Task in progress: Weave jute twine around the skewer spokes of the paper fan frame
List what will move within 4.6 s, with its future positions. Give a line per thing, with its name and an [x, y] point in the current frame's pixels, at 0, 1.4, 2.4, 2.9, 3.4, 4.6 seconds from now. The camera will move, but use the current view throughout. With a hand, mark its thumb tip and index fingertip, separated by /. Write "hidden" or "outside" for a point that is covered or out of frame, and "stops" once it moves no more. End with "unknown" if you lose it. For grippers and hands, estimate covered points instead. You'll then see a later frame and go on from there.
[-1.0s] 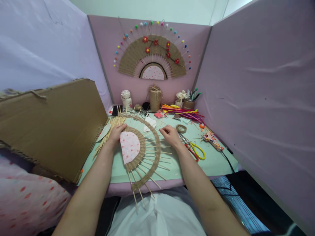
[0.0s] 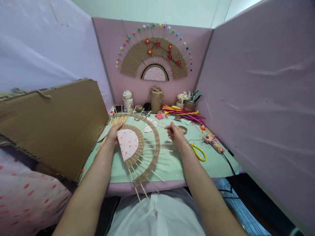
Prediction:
paper fan frame with skewer spokes: [138, 146] [138, 141] [138, 139] [141, 140] [142, 141] [146, 135]
left hand: [125, 124]/[125, 124] [122, 122]/[123, 123] [120, 122]/[120, 121] [122, 123]/[126, 122] [125, 124]/[127, 124] [136, 133]/[139, 128]
right hand: [171, 122]/[166, 128] [163, 130]/[160, 129] [169, 124]/[164, 129] [161, 133]/[161, 135] [163, 128]/[161, 127] unknown

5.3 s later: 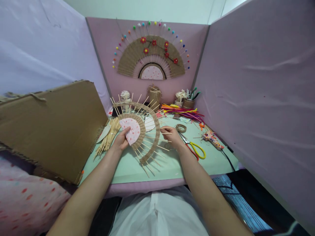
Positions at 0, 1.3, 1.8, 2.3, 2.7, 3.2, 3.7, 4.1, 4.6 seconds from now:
paper fan frame with skewer spokes: [139, 130] [135, 128] [134, 126] [134, 126] [134, 126] [131, 125] [128, 123] [135, 116] [146, 92]
loose jute twine strand: [161, 129] [161, 129] [165, 125] [160, 130] [156, 134] [157, 133] [158, 130] [167, 133] [163, 137]
left hand: [131, 128]/[133, 123] [128, 127]/[129, 123] [125, 125]/[125, 121] [125, 125]/[125, 121] [125, 126]/[126, 121] [123, 125]/[122, 121] [121, 124]/[118, 119] [129, 118]/[128, 113] [135, 93]/[136, 88]
right hand: [160, 129]/[159, 131] [162, 129]/[160, 129] [167, 124]/[165, 124] [160, 131]/[160, 129] [156, 136]/[154, 134] [158, 136]/[154, 133] [161, 132]/[158, 131] [169, 134]/[167, 132] [164, 141]/[160, 140]

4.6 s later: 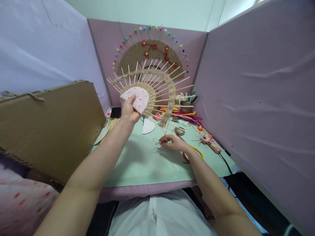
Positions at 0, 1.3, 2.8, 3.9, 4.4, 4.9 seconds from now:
paper fan frame with skewer spokes: [146, 94] [128, 102] [135, 114] [131, 122] [130, 120] [138, 120]
loose jute twine strand: [162, 140] [164, 151] [157, 129] [159, 137] [157, 140] [160, 144]
left hand: [135, 95]/[136, 90] [115, 103]/[119, 98] [126, 116]/[128, 111] [126, 123]/[125, 119] [125, 121]/[123, 117] [132, 122]/[133, 118]
right hand: [163, 144]/[159, 142] [171, 153]/[162, 144] [158, 130]/[155, 124] [160, 137]/[158, 139] [159, 140]/[157, 144] [158, 143]/[159, 147]

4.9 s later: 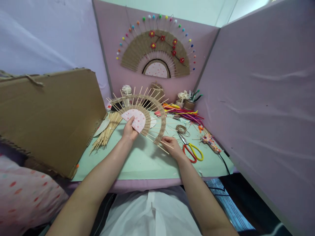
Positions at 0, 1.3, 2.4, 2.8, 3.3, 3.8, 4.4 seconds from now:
paper fan frame with skewer spokes: [141, 115] [136, 110] [132, 108] [132, 108] [133, 109] stops
loose jute twine strand: [161, 140] [166, 137] [169, 135] [169, 136] [164, 137] [165, 137] [170, 136]
left hand: [134, 116]/[135, 113] [148, 125]/[152, 119] [148, 124]/[151, 119] [148, 124]/[150, 119] [149, 124]/[150, 119] [148, 124]/[150, 119] [147, 126]/[150, 122]
right hand: [160, 139]/[160, 144] [167, 139]/[164, 132] [171, 138]/[169, 135] [171, 138]/[170, 138] [166, 140]/[162, 138] [167, 139]/[165, 139] [171, 138]/[170, 139]

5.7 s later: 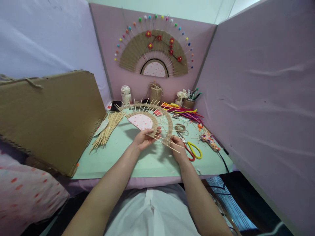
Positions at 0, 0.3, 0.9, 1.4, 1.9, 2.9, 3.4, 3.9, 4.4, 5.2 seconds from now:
paper fan frame with skewer spokes: [146, 117] [140, 120] [138, 118] [139, 118] [144, 119] [150, 128] [149, 128] [149, 130] [147, 135] [146, 141]
loose jute twine strand: [171, 138] [166, 137] [168, 137] [169, 138] [170, 137] [170, 138] [167, 140] [171, 144] [169, 148] [171, 152]
left hand: [153, 131]/[158, 126] [148, 128]/[152, 122] [150, 128]/[152, 122] [150, 128]/[152, 122] [152, 130]/[157, 125] [161, 140]/[166, 141] [163, 142]/[166, 143] [162, 143]/[164, 142] [158, 150]/[161, 142] [155, 157]/[160, 151]
right hand: [166, 139]/[166, 141] [164, 139]/[166, 135] [168, 136]/[168, 139] [170, 137]/[173, 134] [168, 138]/[167, 140] [170, 136]/[171, 138] [167, 138]/[167, 141] [172, 144]/[171, 144] [171, 147]/[175, 152] [173, 152]/[177, 156]

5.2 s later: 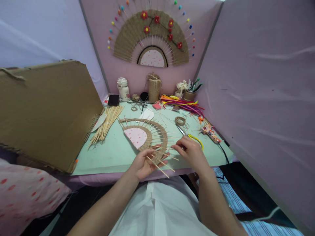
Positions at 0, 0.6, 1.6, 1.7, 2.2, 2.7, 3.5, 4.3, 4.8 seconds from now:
paper fan frame with skewer spokes: [146, 136] [146, 138] [146, 140] [146, 141] [145, 142] [144, 146] [149, 148] [155, 149] [142, 111]
loose jute twine strand: [172, 146] [177, 144] [172, 144] [170, 144] [172, 146] [176, 150] [174, 140] [179, 137] [167, 116]
left hand: [155, 151]/[160, 145] [154, 150]/[161, 147] [154, 153]/[160, 150] [154, 153]/[160, 151] [156, 163]/[159, 154] [152, 173]/[157, 162] [159, 178]/[163, 165] [147, 159]/[153, 155] [134, 119]/[139, 116]
right hand: [173, 145]/[177, 150] [180, 143]/[182, 145] [174, 144]/[177, 148] [173, 144]/[176, 149] [174, 146]/[178, 150] [177, 148]/[180, 151] [171, 146]/[171, 138] [179, 140]/[179, 136] [166, 115]/[172, 110]

